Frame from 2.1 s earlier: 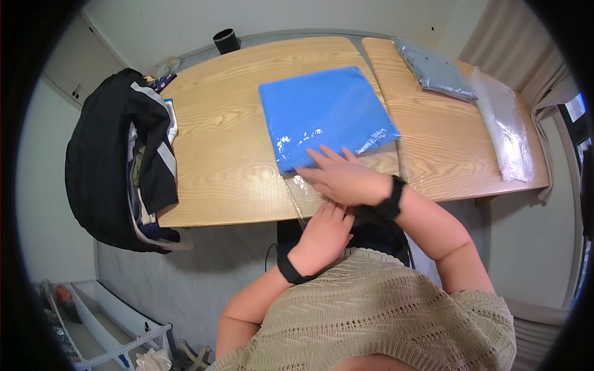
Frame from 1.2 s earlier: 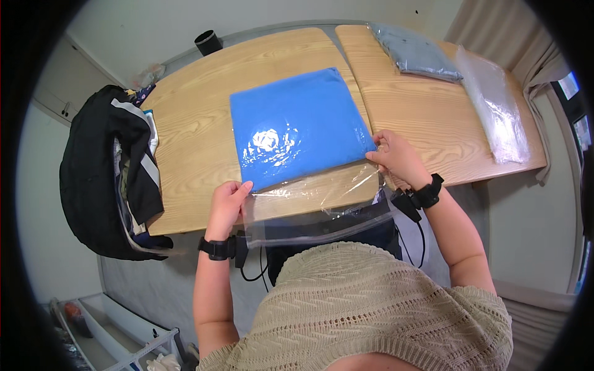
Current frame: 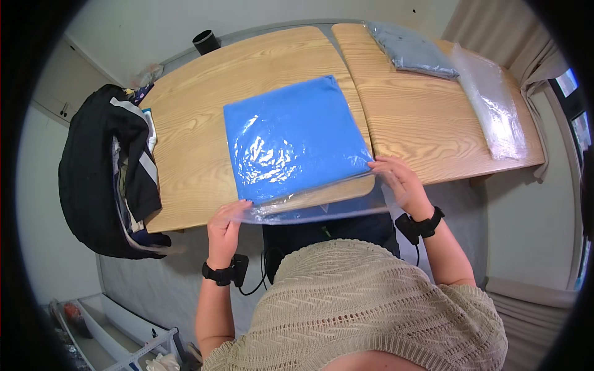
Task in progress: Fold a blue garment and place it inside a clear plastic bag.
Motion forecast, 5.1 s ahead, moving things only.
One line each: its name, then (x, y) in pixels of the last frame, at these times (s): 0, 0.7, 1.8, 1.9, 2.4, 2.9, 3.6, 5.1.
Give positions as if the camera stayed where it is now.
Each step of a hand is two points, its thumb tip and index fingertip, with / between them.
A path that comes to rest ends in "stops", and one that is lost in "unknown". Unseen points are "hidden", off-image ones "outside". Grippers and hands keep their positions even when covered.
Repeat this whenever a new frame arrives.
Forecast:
folded blue garment in clear plastic bag: (296, 138) (300, 147) (298, 149) (299, 150) (300, 153) (302, 147) stops
left hand: (240, 214)/(249, 207) (235, 200)/(246, 205) (233, 197)/(244, 208) (234, 197)/(244, 209) (240, 195)/(248, 208) (258, 193)/(243, 170) (293, 194)/(290, 154) (290, 187)/(295, 136)
right hand: (384, 176)/(375, 170) (391, 163)/(386, 161) (378, 155)/(374, 164) (379, 154)/(375, 163) (371, 158)/(375, 149) (314, 172)/(315, 146) (316, 174)/(314, 146) (321, 160)/(317, 134)

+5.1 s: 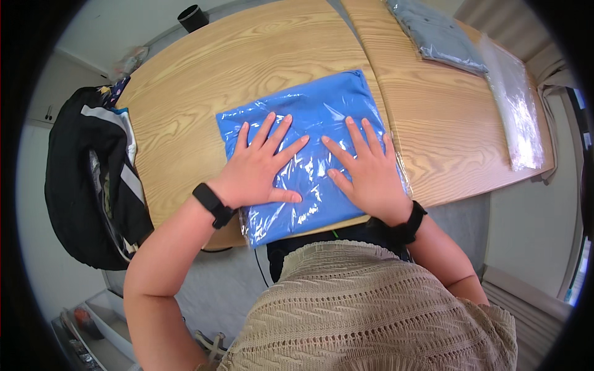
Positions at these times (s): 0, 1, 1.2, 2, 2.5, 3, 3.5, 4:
folded blue garment in clear plastic bag: (309, 154) (313, 156) (307, 155) (258, 129) (298, 169) (294, 166) (291, 162) (295, 165)
left hand: (298, 202)/(301, 139) (265, 236)/(265, 214) (249, 225)/(251, 210) (193, 197)/(179, 166) (201, 167)/(210, 183) (269, 209)/(262, 158) (279, 217)/(278, 163) (256, 188)/(256, 148)
right hand: (334, 171)/(329, 140) (340, 211)/(340, 187) (369, 216)/(371, 187) (359, 105)/(363, 90) (362, 96)/(373, 112) (335, 197)/(312, 156) unknown

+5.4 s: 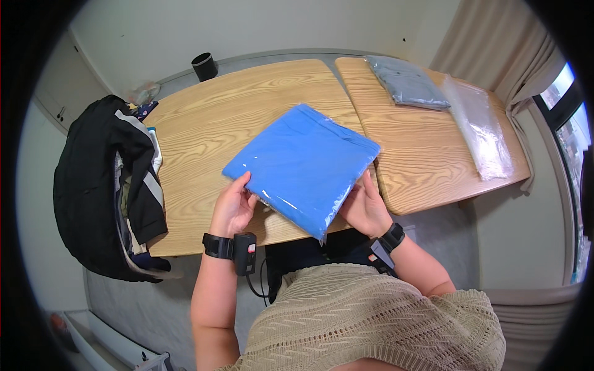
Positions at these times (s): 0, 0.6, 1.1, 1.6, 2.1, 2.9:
folded blue garment in clear plastic bag: (303, 167) (288, 172) (356, 126) (427, 80) (413, 75) (408, 76)
left hand: (246, 174)/(250, 172) (230, 191)/(241, 187) (283, 136)/(292, 135) (374, 61)/(381, 69) (349, 103)/(352, 111) (215, 132)/(230, 127)
right hand: (367, 169)/(336, 168) (333, 162)/(308, 159) (406, 135)/(383, 121) (454, 88)/(441, 81) (427, 80)/(420, 81) (403, 113)/(399, 108)

